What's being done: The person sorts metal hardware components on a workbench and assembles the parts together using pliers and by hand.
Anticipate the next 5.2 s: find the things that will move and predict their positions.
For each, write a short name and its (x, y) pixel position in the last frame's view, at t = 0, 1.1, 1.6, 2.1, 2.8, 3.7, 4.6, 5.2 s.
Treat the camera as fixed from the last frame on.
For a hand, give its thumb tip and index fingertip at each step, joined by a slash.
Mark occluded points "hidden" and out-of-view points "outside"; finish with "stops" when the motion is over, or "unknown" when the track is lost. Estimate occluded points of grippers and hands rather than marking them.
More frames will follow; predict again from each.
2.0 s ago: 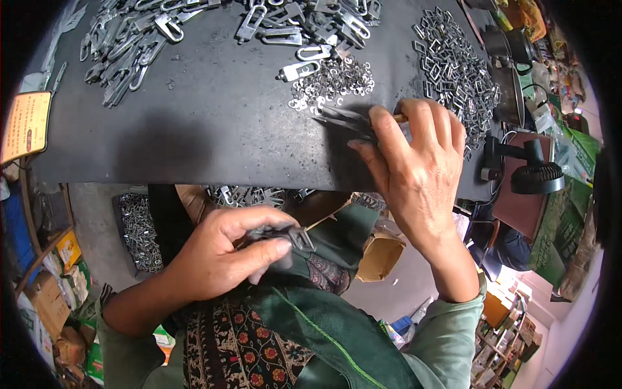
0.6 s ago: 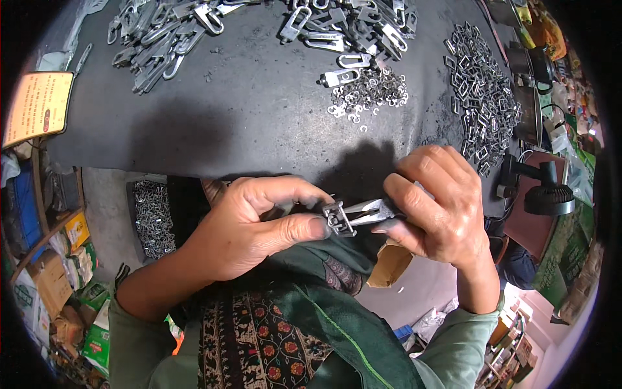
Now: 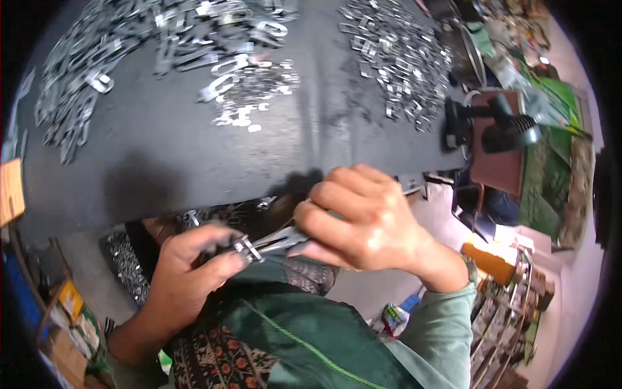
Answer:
yellow-handled needle-nose pliers: (290, 238) (389, 144) (338, 199) (329, 218) (303, 132) (291, 137) (296, 226) (353, 189)
grey metal snap hook: hidden (238, 248) (277, 226) (273, 236) (245, 260) (224, 243) (222, 247) hidden
rectangular metal buckle loop: hidden (365, 142) (304, 213) (296, 223) (272, 261) (248, 242) (248, 245) hidden
small metal C-clip: hidden (254, 129) (254, 129) (254, 129) (257, 127) (241, 136) hidden hidden
left hand: (240, 262)/(244, 248) (237, 244)/(247, 240) (272, 230)/(281, 217) (272, 240)/(281, 233) (258, 267)/(268, 253) (234, 254)/(240, 233) (227, 251)/(233, 234) (189, 66)/(196, 38)
right hand: (305, 245)/(320, 220) (385, 155)/(394, 144) (310, 221)/(317, 212) (298, 231)/(303, 223) (306, 152)/(328, 140) (300, 155)/(308, 127) (303, 236)/(309, 203) (358, 202)/(372, 189)

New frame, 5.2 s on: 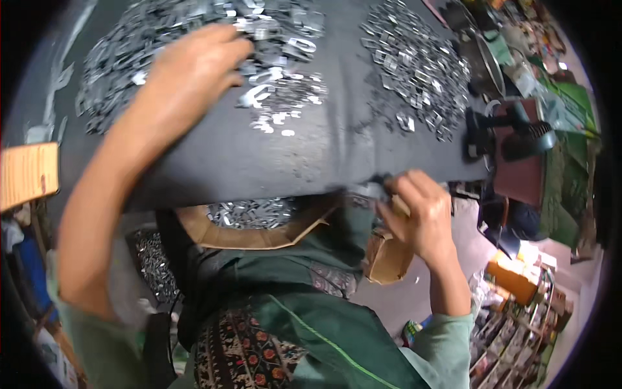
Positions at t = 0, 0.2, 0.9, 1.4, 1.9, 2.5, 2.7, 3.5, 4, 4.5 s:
yellow-handled needle-nose pliers: (374, 192) (422, 141) (416, 127) (339, 195) (337, 201) (314, 120) (308, 117) (303, 155) (326, 129) (335, 142)
bunch of grey metal snap hooks: hidden (238, 45) (264, 212) (280, 212) (282, 213) (259, 232) (254, 233) (262, 226) (276, 254) (267, 262)
rectangular metal buckle loop: hidden hidden (405, 124) (312, 204) (312, 208) (289, 236) (285, 234) (290, 225) (300, 255) (293, 264)
left hand: (230, 77)/(236, 53) (223, 74)/(239, 52) (259, 213)/(263, 200) (291, 223)/(288, 216) (290, 226)/(286, 211) (274, 241)/(284, 227) (270, 242)/(279, 227) (275, 235)/(282, 221) (289, 263)/(291, 251) (283, 276)/(288, 263)
right hand: (379, 205)/(391, 192) (410, 145)/(421, 150) (407, 131)/(422, 143) (313, 210)/(322, 203) (316, 216)/(325, 210) (327, 133)/(329, 110) (324, 125)/(323, 102) (323, 168)/(323, 143) (332, 142)/(336, 117) (339, 157)/(350, 141)

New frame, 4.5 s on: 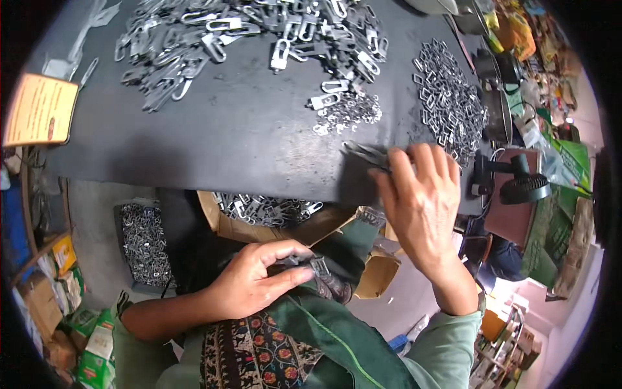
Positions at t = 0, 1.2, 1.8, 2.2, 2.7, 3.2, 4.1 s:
yellow-handled needle-nose pliers: (381, 160) (377, 158) (372, 215) (356, 240) (412, 181) (371, 229) (381, 151)
bunch of grey metal snap hooks: (294, 262) (303, 219) (311, 215) (291, 238) (323, 227) (332, 237) hidden
rectangular metal buckle loop: (320, 266) (329, 224) (339, 224) (313, 244) hidden hidden hidden
rectangular metal buckle loop: (429, 153) (429, 153) (429, 153) (429, 153) (396, 183) (357, 228) hidden
left hand: (311, 277)/(314, 265) (320, 233)/(319, 219) (325, 227)/(333, 215) (299, 254)/(306, 241) (323, 229)/(328, 220) (332, 243)/(337, 231) (326, 240)/(339, 230)
right hand: (380, 174)/(396, 163) (386, 174)/(398, 153) (374, 229)/(387, 199) (367, 253)/(384, 235) (395, 193)/(404, 196) (361, 237)/(364, 228) (379, 166)/(396, 160)

